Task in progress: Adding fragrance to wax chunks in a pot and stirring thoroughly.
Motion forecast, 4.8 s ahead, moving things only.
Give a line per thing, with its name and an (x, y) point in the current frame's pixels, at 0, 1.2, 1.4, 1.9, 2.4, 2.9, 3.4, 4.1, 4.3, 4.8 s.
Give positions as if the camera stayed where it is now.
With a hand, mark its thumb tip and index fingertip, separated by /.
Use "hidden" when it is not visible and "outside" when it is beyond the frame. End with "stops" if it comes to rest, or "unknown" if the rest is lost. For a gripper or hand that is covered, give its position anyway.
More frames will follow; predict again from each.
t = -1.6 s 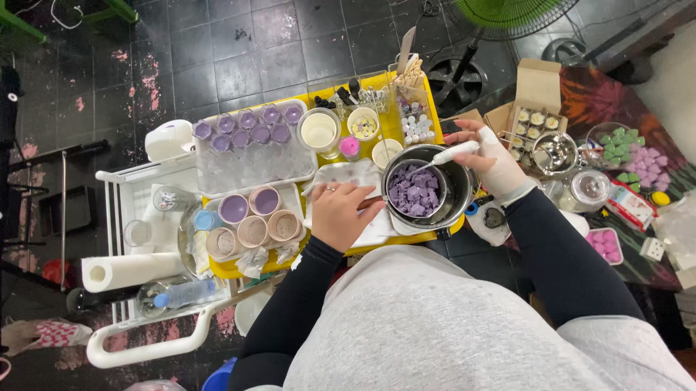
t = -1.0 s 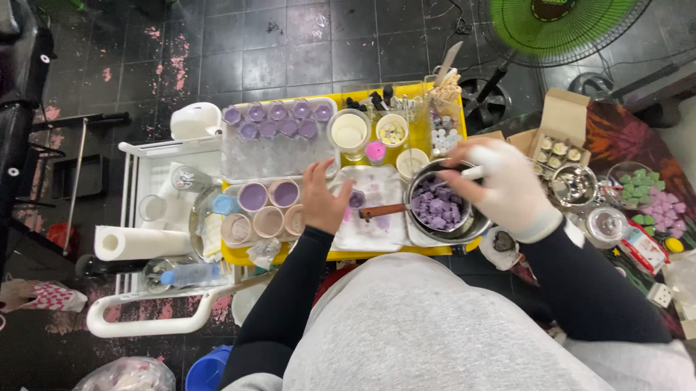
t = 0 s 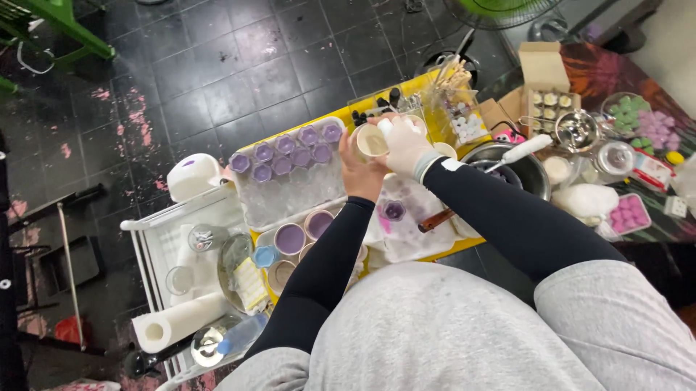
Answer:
clear plastic cup: (364, 147) (410, 152) (413, 154) (416, 156) (456, 152) (524, 163) (549, 188) (542, 196) stops
white paper cup: (372, 142) (446, 142) (454, 137) (434, 149) (521, 136) (609, 186) (569, 203) (545, 205) stops
left hand: (387, 154)/(346, 132) (439, 166)/(385, 132) (440, 166)/(386, 134) (449, 167)/(394, 134) (484, 174)/(433, 123) (536, 195)/(503, 124) (546, 213)/(554, 150) (523, 225)/(560, 161) (521, 225)/(558, 162) (522, 225)/(564, 165)
right hand: (378, 161)/(374, 121) (453, 171)/(443, 117) (456, 168)/(452, 107) (439, 179)/(437, 128) (516, 170)/(540, 93) (598, 214)/(627, 152) (560, 225)/(577, 175) (542, 230)/(550, 178) stops

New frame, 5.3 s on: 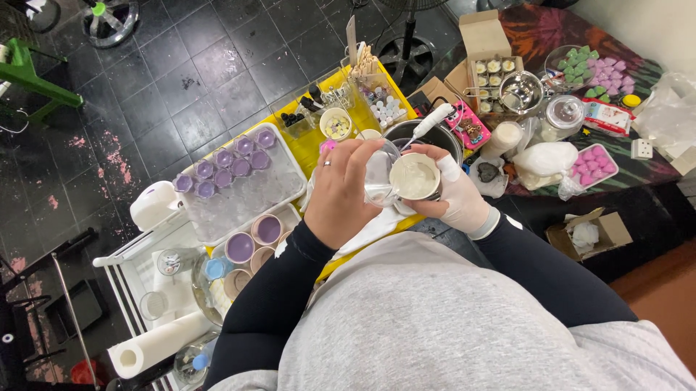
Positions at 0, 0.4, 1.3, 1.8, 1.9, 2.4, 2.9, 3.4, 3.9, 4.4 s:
clear plastic cup: (378, 174) (378, 173) (381, 172) (382, 171) (381, 170) (335, 157) (298, 175) (300, 184) stops
white paper cup: (415, 177) (414, 177) (416, 178) (421, 180) (425, 178) (470, 169) (490, 168) (481, 161) (478, 157) (477, 156)
left hand: (379, 204)/(377, 143) (377, 201)/(378, 142) (375, 201)/(386, 141) (380, 202)/(380, 139) (381, 199)/(375, 138) (356, 181)/(308, 138) (326, 190)/(272, 169) (327, 200)/(273, 178) stops
right hand: (407, 205)/(413, 150) (406, 205)/(413, 150) (407, 205)/(415, 152) (412, 206)/(422, 151) (415, 206)/(425, 150) (456, 200)/(475, 141) (474, 190)/(497, 144) (467, 182)/(485, 135) (466, 178)/(480, 131) (465, 179)/(476, 129)

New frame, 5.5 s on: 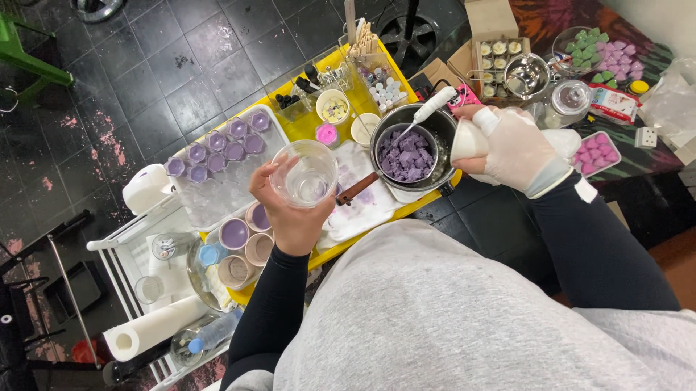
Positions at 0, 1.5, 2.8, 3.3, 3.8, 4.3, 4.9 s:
clear plastic cup: (304, 175) (381, 170) (382, 166) (384, 165) (381, 161) (337, 161) (300, 161)
white paper cup: (469, 142) (414, 177) (413, 180) (417, 180) (425, 179) (482, 159) (490, 159)
left hand: (331, 194)/(275, 165) (388, 192)/(384, 156) (368, 188)/(390, 156) (367, 185)/(390, 153) (385, 189)/(368, 137) (364, 186)/(304, 144) (332, 180)/(265, 152)
right hand: (457, 167)/(457, 115) (408, 210)/(411, 143) (404, 213)/(412, 141) (406, 213)/(417, 141) (413, 213)/(428, 141) (459, 188)/(495, 121) (472, 179)/(502, 130)

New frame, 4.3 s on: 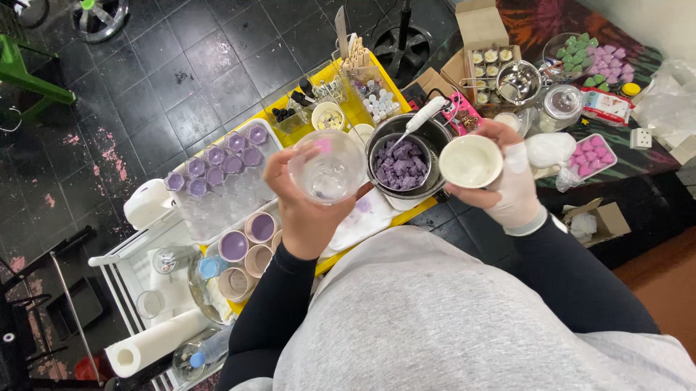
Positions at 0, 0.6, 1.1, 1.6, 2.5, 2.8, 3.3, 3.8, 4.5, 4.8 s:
clear plastic cup: (328, 168) (293, 170) (294, 170) (296, 172) (296, 175) (296, 175) (295, 175) (307, 196) (289, 174) (281, 153)
white paper cup: (471, 163) (480, 162) (478, 161) (476, 159) (454, 154) (448, 155) (487, 132) (327, 179) (291, 174) (286, 156)
left hand: (356, 192)/(295, 153) (325, 188)/(258, 162) (326, 188)/(259, 161) (328, 190)/(262, 161) (328, 193)/(264, 164) (328, 194)/(263, 164) (328, 192)/(262, 167) (351, 203)/(288, 187) (319, 181)/(252, 163) (308, 156)/(252, 148)
right hand: (450, 191)/(481, 125) (463, 182)/(491, 134) (468, 181)/(489, 134) (463, 180)/(487, 141) (450, 182)/(439, 129) (448, 183)/(430, 137) (473, 155)/(506, 117) (333, 212)/(352, 162) (374, 195)/(377, 167) (476, 154)/(487, 139)

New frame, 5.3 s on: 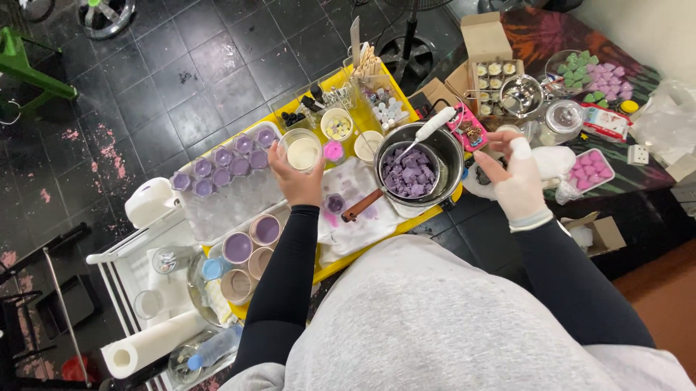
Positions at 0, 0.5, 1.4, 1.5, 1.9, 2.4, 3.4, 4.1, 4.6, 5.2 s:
white-handled stirring utensil: (425, 131) (430, 129) (422, 148) (428, 146) (430, 156) (449, 142) (429, 161) (418, 170) (427, 154) (424, 166)
left hand: (323, 158)/(272, 144) (347, 195)/(333, 181) (385, 202)/(377, 195) stops
right hand: (475, 156)/(487, 138) (456, 117)/(465, 89) (419, 151)/(412, 145) (426, 147)/(425, 136) (430, 156)/(436, 144) (460, 128)/(467, 120) (421, 171)/(421, 163) (411, 172)/(417, 162) (422, 154)/(425, 148) (422, 164)/(425, 156)

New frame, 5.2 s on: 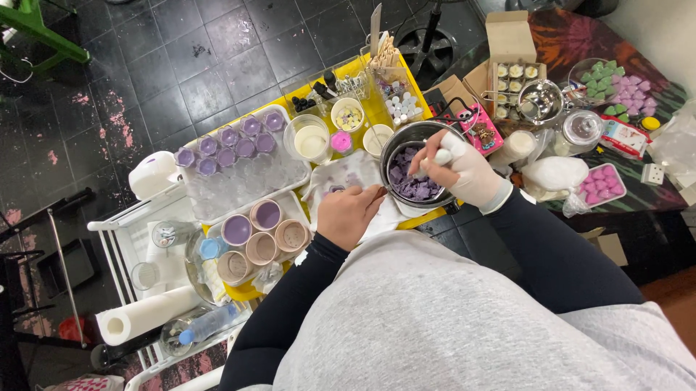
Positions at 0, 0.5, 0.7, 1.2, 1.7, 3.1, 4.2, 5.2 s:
white-handled stirring utensil: (430, 164) (417, 192) (414, 194) (437, 155) (435, 171) (426, 202) (451, 162) (457, 160)
right hand: (428, 162)/(432, 154) (416, 220)/(407, 209) (415, 226)/(406, 216) (434, 146)/(441, 140) (437, 173)/(443, 166) (451, 218)/(438, 219) (461, 154)/(470, 149) (454, 167)/(467, 148)

